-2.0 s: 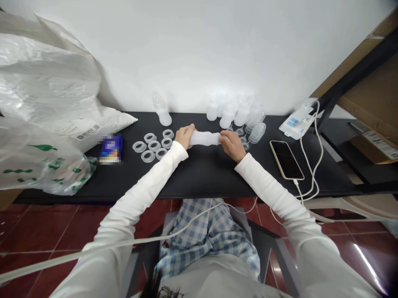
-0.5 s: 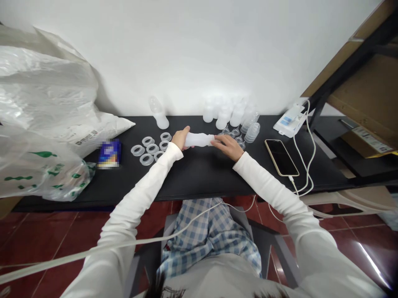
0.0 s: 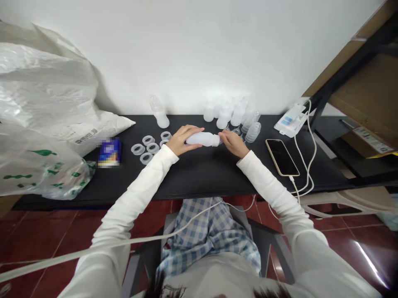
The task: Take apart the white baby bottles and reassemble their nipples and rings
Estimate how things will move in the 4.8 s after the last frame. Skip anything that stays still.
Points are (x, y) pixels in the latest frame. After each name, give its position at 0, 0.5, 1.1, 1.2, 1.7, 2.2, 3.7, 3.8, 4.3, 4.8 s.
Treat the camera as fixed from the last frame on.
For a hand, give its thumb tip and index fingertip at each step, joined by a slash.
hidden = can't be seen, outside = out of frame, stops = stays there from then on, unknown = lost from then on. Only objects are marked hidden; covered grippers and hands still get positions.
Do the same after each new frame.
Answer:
white baby bottle: (200, 139) (205, 138) (195, 133) (193, 132) (198, 136) (200, 144) (177, 110) stops
bottle ring with nipple: (216, 140) (221, 136) (211, 132) (209, 130) (217, 135) (223, 141) (175, 99) stops
clear bottle cap: (254, 130) (254, 130) (254, 130) (258, 126) (228, 136) hidden (174, 95) stops
translucent screw ring: hidden hidden (188, 142) (188, 142) (188, 142) (188, 142) (188, 142) (190, 140) (201, 131) (205, 130)
left hand: (203, 145)/(203, 131) (210, 144)/(206, 131) (197, 139)/(193, 128) (196, 139)/(191, 127) (205, 140)/(201, 133) (211, 131)/(209, 148) (186, 121)/(174, 113) (191, 131)/(182, 121) (205, 135)/(202, 129) (205, 131)/(205, 128)
right hand: (219, 134)/(217, 140) (222, 130)/(223, 138) (247, 123)/(251, 122) (253, 121)/(256, 119) (219, 141)/(221, 132) unknown

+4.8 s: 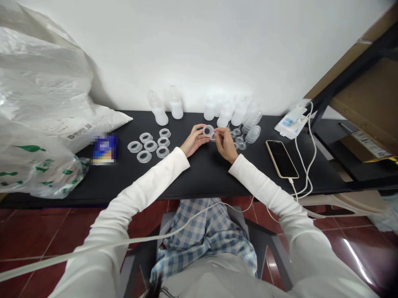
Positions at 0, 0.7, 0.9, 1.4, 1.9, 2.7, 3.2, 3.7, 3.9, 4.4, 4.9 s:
translucent screw ring: (208, 130) (210, 135) (208, 136) (208, 139) (207, 138) (208, 136) (208, 138) (206, 139) (208, 139) (210, 137) (230, 122)
clear silicone nipple: (213, 136) (210, 137) (209, 138) (208, 141) (208, 139) (209, 136) (209, 138) (208, 138) (209, 138) (212, 133) (231, 122)
left hand: (205, 130)/(205, 127) (211, 136)/(208, 130) (210, 136)/(205, 135) (210, 138)/(205, 138) (208, 141)/(206, 136) (210, 139)/(205, 136) (210, 142)/(205, 138) (210, 141)/(203, 138) (211, 140)/(204, 138) (206, 134)/(202, 125) (211, 117)/(206, 105)
right hand: (215, 135)/(212, 131) (212, 133)/(211, 130) (209, 134)/(210, 134) (207, 137)/(211, 137) (208, 137)/(210, 137) (207, 139)/(208, 135) (206, 136)/(209, 137) (204, 138)/(206, 135) (205, 137)/(208, 134) (211, 133)/(211, 132) (225, 124)/(226, 120)

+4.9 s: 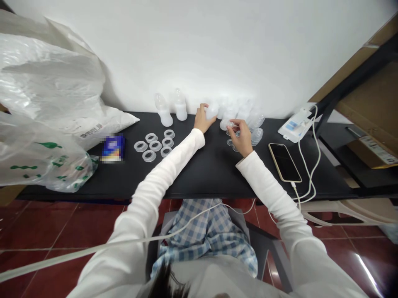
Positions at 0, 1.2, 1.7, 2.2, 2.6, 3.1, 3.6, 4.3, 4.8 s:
white baby bottle: (211, 111) (197, 144) (202, 141) (203, 145) (208, 140) (202, 136) (196, 136) (199, 142) (190, 125)
translucent screw ring: (230, 125) (213, 142) (217, 141) (219, 145) (222, 141) (214, 133) (212, 134) (215, 134) (198, 119)
clear silicone nipple: (234, 125) (218, 141) hidden hidden hidden (220, 131) (220, 133) (221, 132) (202, 116)
clear bottle cap: (257, 135) (257, 135) (257, 135) (257, 135) (257, 135) (257, 134) (263, 129) (223, 130) (201, 117)
translucent screw ring: (169, 134) (169, 134) (169, 134) (169, 134) (169, 134) (169, 134) (169, 134) (169, 134) (182, 135)
left hand: (214, 119)/(209, 108) (197, 134)/(200, 140) (207, 144)/(206, 137) (208, 150)/(209, 140) (208, 143)/(213, 142) (204, 143)/(202, 129) (205, 144)/(205, 129) (208, 134)/(209, 139) (193, 132)/(188, 122)
right hand: (228, 127)/(229, 123) (216, 148)/(215, 144) (218, 137)/(217, 130) (215, 146)/(215, 140) (222, 130)/(225, 147) (251, 125)/(258, 128) (265, 122)/(255, 122) (221, 122)/(216, 129) (217, 130)/(218, 129)

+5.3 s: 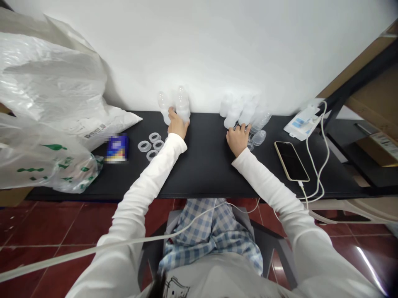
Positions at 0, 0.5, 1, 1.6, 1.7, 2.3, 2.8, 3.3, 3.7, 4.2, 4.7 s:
translucent screw ring: (198, 135) (211, 136) (212, 134) (206, 130) (206, 130) (211, 134) stops
clear silicone nipple: hidden hidden hidden (223, 132) (221, 130) (214, 135) stops
left hand: (189, 119)/(178, 109) (209, 143)/(212, 138) (211, 131)/(207, 132) (201, 124)/(201, 130) (201, 124)/(201, 129) (214, 129)/(213, 131) (215, 132)/(211, 132) (215, 133)/(211, 132) (214, 136)/(208, 134) stops
right hand: (229, 132)/(230, 132) (231, 133)/(230, 132) (233, 132)/(228, 130) (225, 130)/(224, 129) (224, 128)/(222, 128) (215, 132)/(216, 132) (213, 132)/(214, 134) (213, 132)/(214, 133) (212, 134)/(212, 132) stops

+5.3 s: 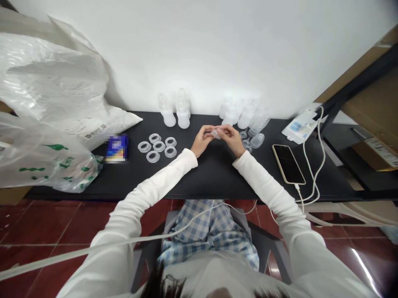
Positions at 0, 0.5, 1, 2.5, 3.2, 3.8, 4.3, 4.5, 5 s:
white baby bottle: (229, 117) (227, 119) (207, 134) (205, 139) (209, 142) (210, 138) (209, 138) (202, 133) (204, 136)
translucent screw ring: (216, 133) (240, 120) (223, 135) (217, 139) (224, 140) (223, 138) (224, 135) (217, 131) (219, 136)
clear silicone nipple: (218, 132) (244, 119) (229, 135) hidden hidden hidden (230, 136) (225, 131) (226, 137)
clear bottle cap: (258, 140) (258, 140) (258, 140) (258, 140) (258, 140) (258, 140) (258, 140) (258, 138) (234, 140)
left hand: (217, 135)/(213, 129) (228, 129)/(223, 119) (212, 139)/(205, 124) (201, 125)/(199, 136) (212, 149)/(206, 136) (211, 132)/(204, 134) (213, 142)/(204, 132) (203, 129)/(197, 129) (204, 128)/(200, 133)
right hand: (218, 130)/(217, 129) (241, 116)/(243, 117) (227, 136)/(230, 133) (222, 141)/(212, 139) (225, 130)/(224, 148) (224, 129)/(221, 135) unknown

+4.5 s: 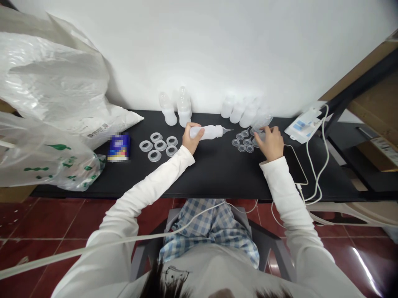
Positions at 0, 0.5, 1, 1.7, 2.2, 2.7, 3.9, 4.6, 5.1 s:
white baby bottle: (204, 132) (205, 136) (211, 136) (169, 120) (173, 122) stops
translucent screw ring: (219, 131) (221, 136) (227, 136) (173, 105) (172, 110) stops
clear bottle cap: (260, 137) (236, 139) (234, 136) (175, 98) (171, 104) stops
translucent screw ring: (172, 151) (172, 151) (172, 151) (172, 151) (172, 151) (174, 146) (212, 133) stops
clear silicone nipple: hidden hidden hidden hidden hidden (230, 137) (215, 133) stops
left hand: (205, 128)/(199, 128) (206, 127)/(202, 132) (210, 126)/(204, 133) (176, 128)/(167, 120) (176, 128)/(169, 122) (178, 139)/(172, 132) (211, 127)/(209, 132) (215, 131)/(209, 133) (214, 135)/(208, 131)
right hand: (256, 130)/(261, 130) (234, 139)/(235, 134) (235, 130)/(227, 130) (232, 132)/(233, 133) (234, 143)/(234, 141) (235, 141)/(228, 139) (216, 131)/(216, 131) (212, 131)/(216, 133) (212, 132)/(215, 131)

